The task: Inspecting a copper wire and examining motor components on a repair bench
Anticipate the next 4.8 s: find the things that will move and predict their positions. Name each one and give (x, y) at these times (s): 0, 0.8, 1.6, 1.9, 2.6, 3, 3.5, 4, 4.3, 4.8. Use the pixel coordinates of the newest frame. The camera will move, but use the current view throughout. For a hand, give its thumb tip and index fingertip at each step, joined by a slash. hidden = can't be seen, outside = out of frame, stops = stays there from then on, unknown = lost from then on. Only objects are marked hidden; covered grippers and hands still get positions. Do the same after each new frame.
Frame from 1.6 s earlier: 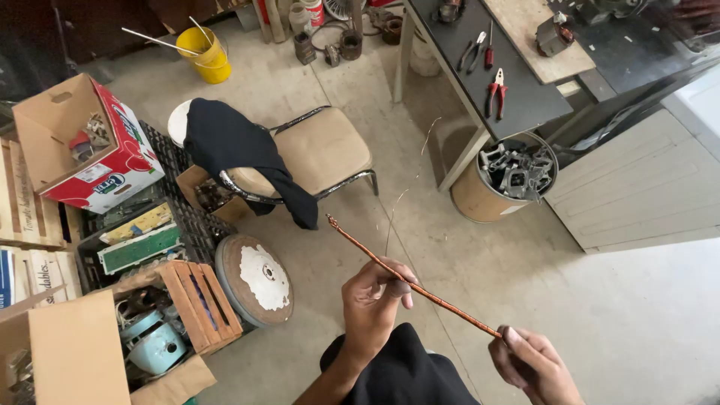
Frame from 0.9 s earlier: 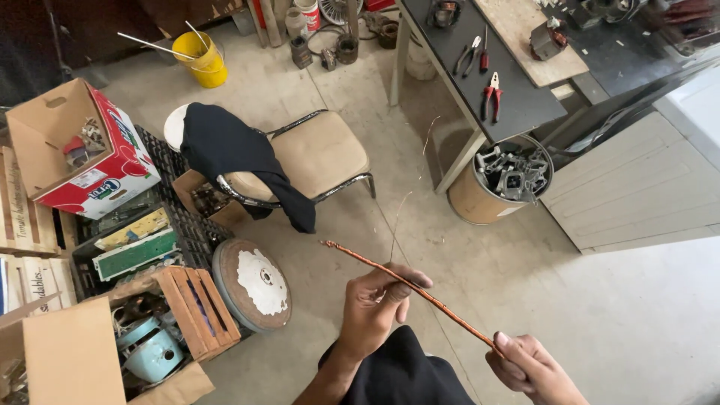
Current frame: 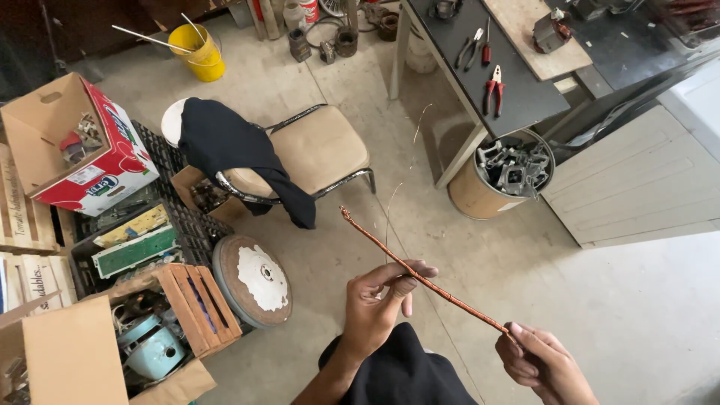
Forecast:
twisted copper wire bundle: (422, 279) (423, 281) (424, 280) (421, 273) (419, 279) (412, 271) (407, 278) (384, 248) (376, 245) (370, 246)
left hand: (414, 276)/(426, 270) (416, 275)/(426, 277) (414, 272)/(426, 271) (410, 263)/(421, 267) (419, 271)/(416, 274) (405, 262)/(411, 265) (406, 266)/(403, 280) (372, 236)/(381, 230) (361, 232)/(367, 234) (360, 232)/(362, 233)
right hand: (511, 325)/(522, 357) (526, 329)/(504, 330) (517, 327)/(507, 363) (518, 320)/(504, 325) (498, 317)/(530, 362) (510, 319)/(495, 318) (504, 307)/(517, 361) (473, 302)/(485, 339) (464, 283)/(475, 316) (464, 281)/(476, 314)

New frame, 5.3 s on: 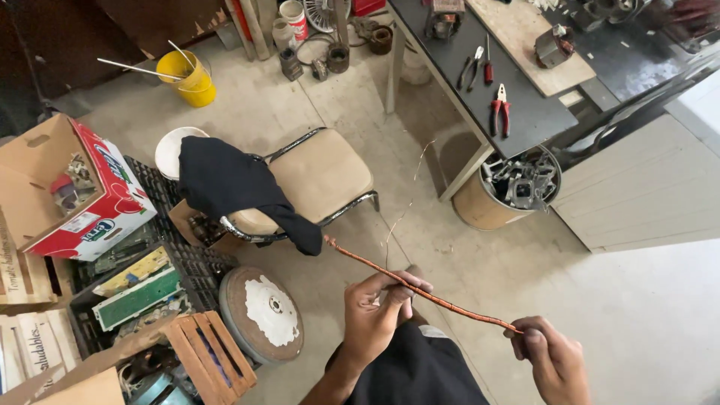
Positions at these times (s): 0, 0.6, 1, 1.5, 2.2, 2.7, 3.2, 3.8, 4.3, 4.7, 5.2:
twisted copper wire bundle: (419, 290) (427, 250) (435, 214) (460, 169) (452, 126) (378, 122) (369, 119) (387, 118) (398, 113) stops
left hand: (408, 280)/(421, 287) (419, 234)/(426, 239) (426, 188)/(432, 194) (457, 143)/(461, 149) (443, 93)/(454, 95) (372, 84)/(377, 96) (359, 87)/(367, 97) (378, 80)/(383, 88) (388, 73)/(395, 90) (390, 71)/(398, 81) (390, 69)/(398, 79)
right hand: (534, 329)/(511, 337) (526, 298)/(508, 306) (519, 274)/(519, 259) (525, 219)/(548, 253) (512, 199)/(511, 173) (425, 192)/(431, 221) (423, 190)/(415, 187) (437, 197)/(433, 193) (446, 181)/(443, 226) (450, 194)/(448, 182) (451, 197)/(456, 191)

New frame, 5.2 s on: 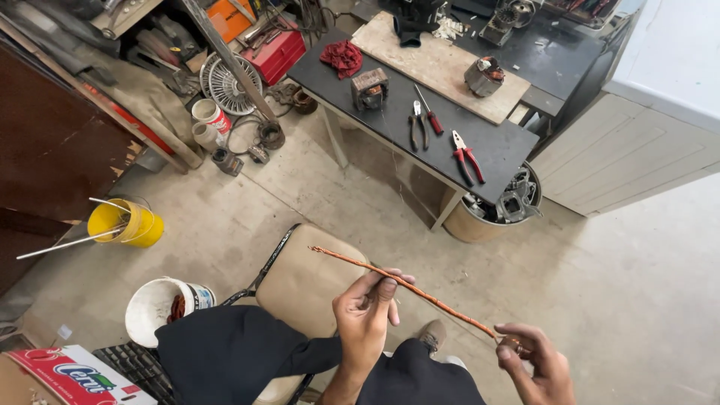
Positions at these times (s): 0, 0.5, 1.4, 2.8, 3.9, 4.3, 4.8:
twisted copper wire bundle: (413, 289) (409, 294) (414, 300) (498, 312) (494, 288) (485, 257) (469, 227)
left hand: (392, 278)/(402, 278) (389, 282)/(403, 286) (392, 285)/(405, 289) (493, 303)/(501, 306) (486, 274)/(491, 276) (467, 242)/(475, 246) (446, 207)/(454, 211)
right hand: (502, 348)/(500, 331) (505, 327)/(521, 370) (506, 339)/(539, 388) (599, 337)/(604, 373) (589, 318)/(605, 343) (579, 293)/(599, 322) (566, 267)/(548, 270)

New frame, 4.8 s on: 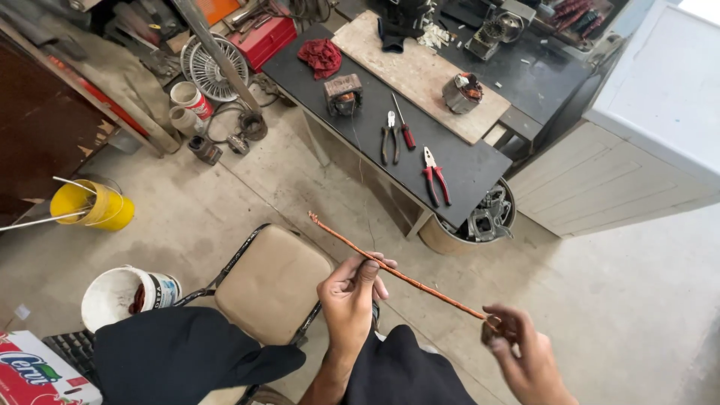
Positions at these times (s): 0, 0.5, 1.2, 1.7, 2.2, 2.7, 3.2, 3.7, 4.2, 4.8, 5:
twisted copper wire bundle: (403, 277) (405, 258) (407, 247) (413, 248) (412, 238) (391, 213) (376, 192) (394, 162) (421, 133) (410, 109) (405, 104)
left hand: (374, 259)/(385, 262) (378, 244)/(390, 245) (385, 230)/(397, 233) (389, 229)/(403, 235) (391, 219)/(404, 224) (366, 187)/(377, 191) (352, 158)/(364, 170) (368, 129)/(378, 139) (395, 102)/(402, 112) (385, 76)/(394, 85) (381, 72)/(389, 80)
right hand: (499, 328)/(483, 325) (500, 314)/(493, 309) (505, 297)/(502, 308) (511, 296)/(500, 305) (502, 285)/(486, 299) (464, 273)/(460, 259) (468, 236)/(448, 228) (466, 205)/(495, 229) (494, 155)/(506, 154) (493, 117)/(496, 145) (479, 120)/(493, 143)

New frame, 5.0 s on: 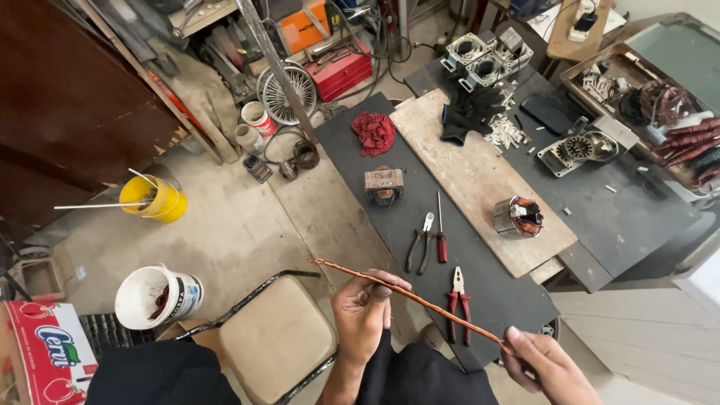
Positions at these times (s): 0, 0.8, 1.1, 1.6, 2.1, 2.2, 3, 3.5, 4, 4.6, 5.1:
twisted copper wire bundle: (416, 298) (409, 293) (412, 303) (412, 304) (403, 293) (405, 294) (424, 323) (441, 310) (433, 304) (442, 316) (448, 326)
left hand: (387, 282)/(398, 284) (382, 285)/(394, 286) (388, 289)/(397, 291) (382, 288)/(393, 291) (374, 285)/(380, 284) (376, 287)/(383, 286) (410, 319)/(413, 314) (409, 307)/(410, 305) (410, 304)/(412, 300) (410, 317)/(410, 314) (415, 328)/(412, 322)
right hand: (508, 330)/(518, 367) (511, 338)/(500, 315) (512, 334)/(491, 338) (516, 338)/(508, 359) (497, 346)/(489, 325) (497, 344)/(487, 332) (440, 336)/(430, 335) (456, 311)/(444, 301) (446, 306)/(437, 301) (458, 310)/(453, 316) (467, 327)/(452, 323)

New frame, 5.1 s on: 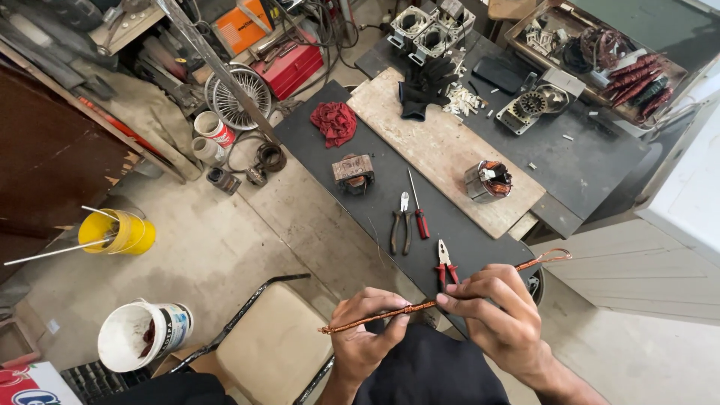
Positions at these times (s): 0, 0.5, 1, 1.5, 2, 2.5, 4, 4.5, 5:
twisted copper wire bundle: (439, 301) (429, 307) (431, 309) (413, 305) (389, 311) (357, 296) (387, 259) (369, 246) (331, 203)
left hand: (407, 311)/(403, 305) (402, 305)/(403, 306) (404, 307)/(406, 309) (391, 299)/(396, 298) (361, 301)/(377, 303) (336, 294)/(344, 291) (370, 251)/(377, 252) (350, 225)/(359, 227) (316, 189)/(326, 189)
right hand: (457, 299)/(442, 298) (449, 301)/(430, 299) (447, 313)/(433, 307) (416, 308)/(409, 299) (397, 316)/(385, 315) (356, 301)/(353, 291) (385, 267)/(389, 259) (370, 244)/(360, 254) (338, 207)/(333, 208)

